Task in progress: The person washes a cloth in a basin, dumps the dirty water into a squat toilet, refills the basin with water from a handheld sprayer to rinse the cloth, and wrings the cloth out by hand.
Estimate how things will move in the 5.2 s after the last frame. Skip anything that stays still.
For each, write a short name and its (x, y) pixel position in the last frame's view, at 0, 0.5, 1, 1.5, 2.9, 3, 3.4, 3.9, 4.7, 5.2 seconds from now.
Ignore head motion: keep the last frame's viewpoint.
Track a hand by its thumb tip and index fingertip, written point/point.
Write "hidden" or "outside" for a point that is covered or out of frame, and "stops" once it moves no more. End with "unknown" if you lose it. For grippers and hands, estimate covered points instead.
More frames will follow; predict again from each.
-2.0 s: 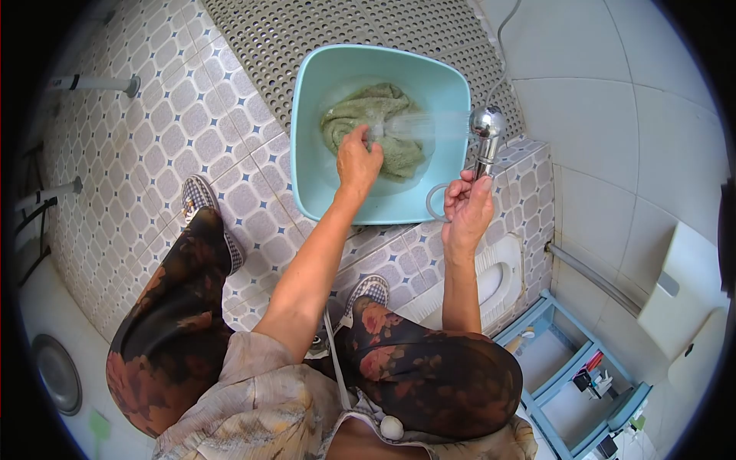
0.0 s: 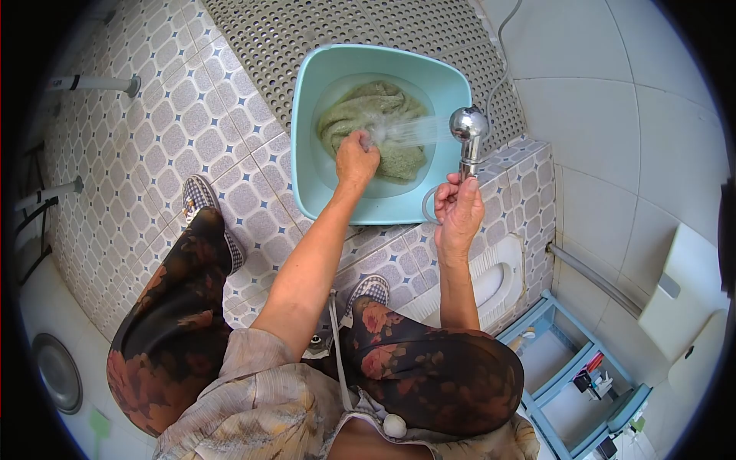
chrome handheld sprayer: (469, 140) (463, 141) (445, 138) (433, 134) (379, 128) (377, 125) (381, 122) (372, 122) stops
left hand: (373, 149)/(364, 138) (372, 150)/(365, 138) (373, 147)/(370, 137) (407, 129)/(397, 141) (396, 137)/(385, 151) (395, 137)/(384, 151) (399, 133)/(388, 150) (389, 130)/(381, 148) stops
right hand: (473, 179)/(451, 178) (470, 180)/(445, 179) (449, 173)/(431, 176) (448, 165)/(419, 168) unknown

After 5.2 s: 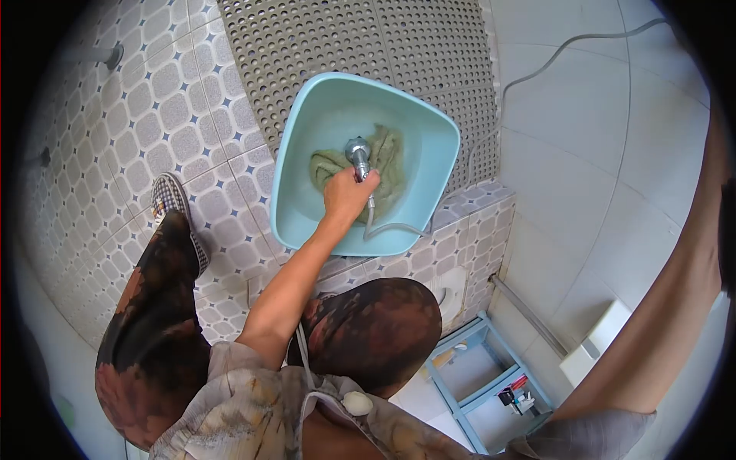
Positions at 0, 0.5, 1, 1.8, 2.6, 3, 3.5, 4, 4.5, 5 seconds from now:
green cloth: (362, 167) (362, 167) (362, 167) (380, 193) (399, 216) (351, 181) (349, 225) (365, 202) (354, 194) (342, 201)
chrome handheld sprayer: (360, 162) (370, 165) (448, 201) (488, 256) (485, 265) stops
left hand: (376, 173)/(362, 188) (391, 178)/(374, 194) (442, 244)/(434, 210) (375, 196)/(365, 180) (390, 217)/(384, 201) (350, 187)/(322, 172) (351, 187)/(356, 191) (349, 180)/(355, 178) (335, 171)/(340, 169) (337, 186)/(351, 179)

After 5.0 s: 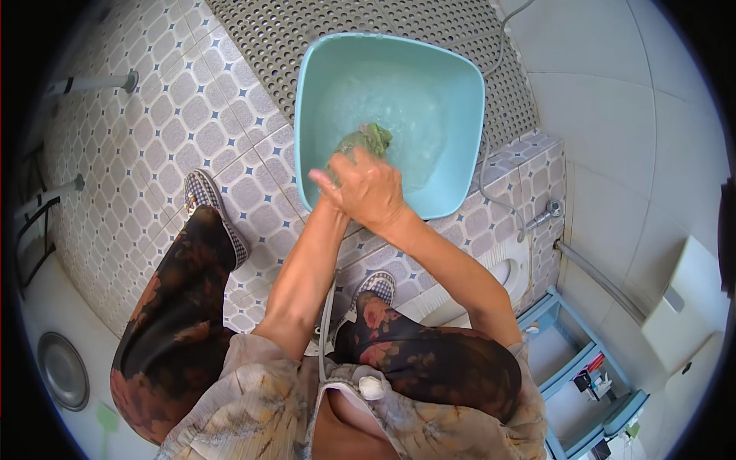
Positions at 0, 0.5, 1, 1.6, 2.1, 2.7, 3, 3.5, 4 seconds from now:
green cloth: (363, 145) (385, 146) (380, 161) (421, 131) (380, 146) (383, 168) (369, 160) (398, 155) (378, 146)
left hand: (363, 143)/(378, 136) (354, 133)/(353, 134) (363, 159)/(338, 128) (360, 136)/(347, 134) (409, 199)/(410, 186) (375, 126)/(372, 129) (375, 148)/(384, 136) (382, 132)/(392, 135) (369, 132)/(363, 135)
right hand: (333, 172)/(343, 170) (408, 134)/(420, 123) (384, 150)/(389, 131) (515, 141)/(527, 126) (410, 157)/(409, 134) (390, 170)/(378, 155) (336, 193)/(343, 187) (417, 120)/(424, 126) (392, 156)/(396, 136)

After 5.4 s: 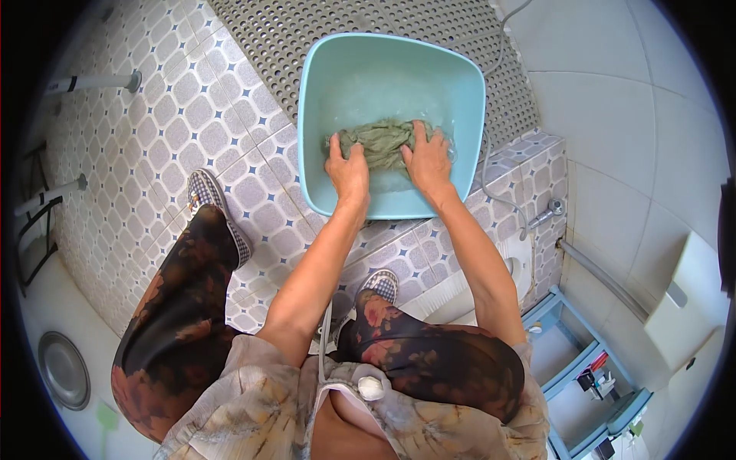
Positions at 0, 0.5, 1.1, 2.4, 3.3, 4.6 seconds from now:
green cloth: (383, 143) (363, 163) (395, 178) (380, 135) (457, 122) (390, 126)
left hand: (359, 144)/(337, 135) (377, 134)/(386, 135) (390, 142)/(399, 149) (363, 141)/(349, 138) (445, 145)/(458, 123) (367, 139)/(355, 129)
right hand: (406, 152)/(413, 126) (332, 203)/(342, 196) (402, 134)/(405, 144) (404, 123)/(409, 98) (515, 128)/(525, 127) (394, 168)/(398, 134)

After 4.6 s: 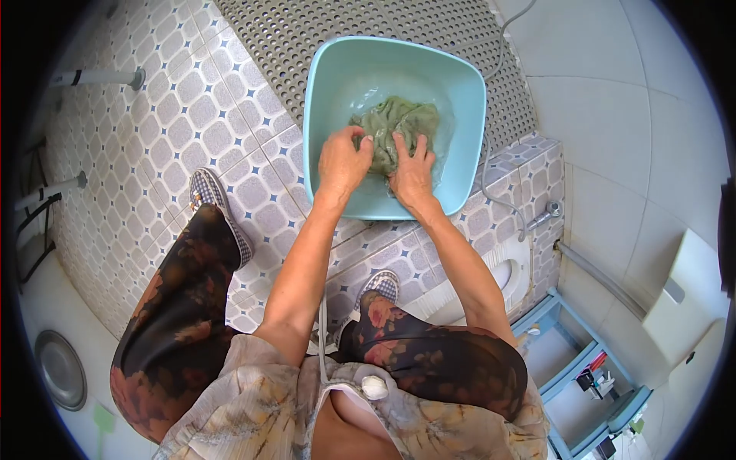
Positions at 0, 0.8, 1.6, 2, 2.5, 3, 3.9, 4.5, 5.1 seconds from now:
green cloth: (393, 129) (372, 137) (373, 136) (407, 182) (425, 173) (426, 161) (476, 182) (443, 182) (456, 175)
left hand: (372, 141)/(359, 131) (370, 134)/(378, 133) (360, 140)/(346, 147) (387, 130)/(401, 146) (415, 162)/(440, 162) (441, 171)/(445, 171) (477, 162)/(497, 174) (464, 185)/(454, 181) (434, 167)/(420, 161)
right hand: (397, 170)/(400, 136) (346, 166)/(354, 165) (406, 160)/(408, 137) (429, 199)/(417, 179) (454, 156)/(420, 129) (420, 138)/(415, 132) (503, 142)/(472, 109) (433, 149)/(416, 140) (413, 138)/(409, 133)

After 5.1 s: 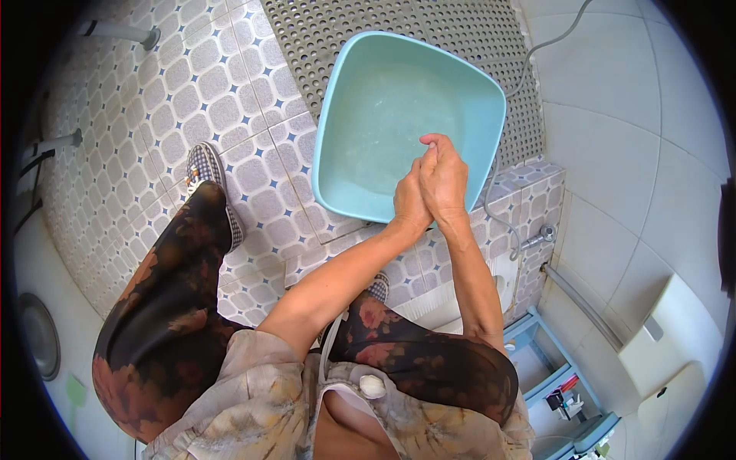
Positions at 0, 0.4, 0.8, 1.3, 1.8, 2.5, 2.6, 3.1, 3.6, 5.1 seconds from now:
green cloth: (472, 192) (481, 189) (493, 217) (477, 209) (453, 192) (456, 178) (461, 174) (482, 149) (498, 69) hidden
left hand: (446, 179)/(431, 170) (493, 188)/(495, 205) (502, 224)/(511, 225) (494, 226)/(485, 219) (469, 192)/(453, 183) (449, 186)/(440, 176) (455, 180)/(447, 163) (483, 117)/(456, 122) (499, 60)/(454, 44) unknown
right hand: (431, 147)/(427, 141) (527, 160)/(486, 118) (543, 205)/(534, 199) (487, 171)/(467, 168) (462, 149)/(447, 152) (472, 161)/(470, 158) (476, 160)/(476, 156) (493, 101)/(474, 93) (558, 76)/(517, 74) unknown

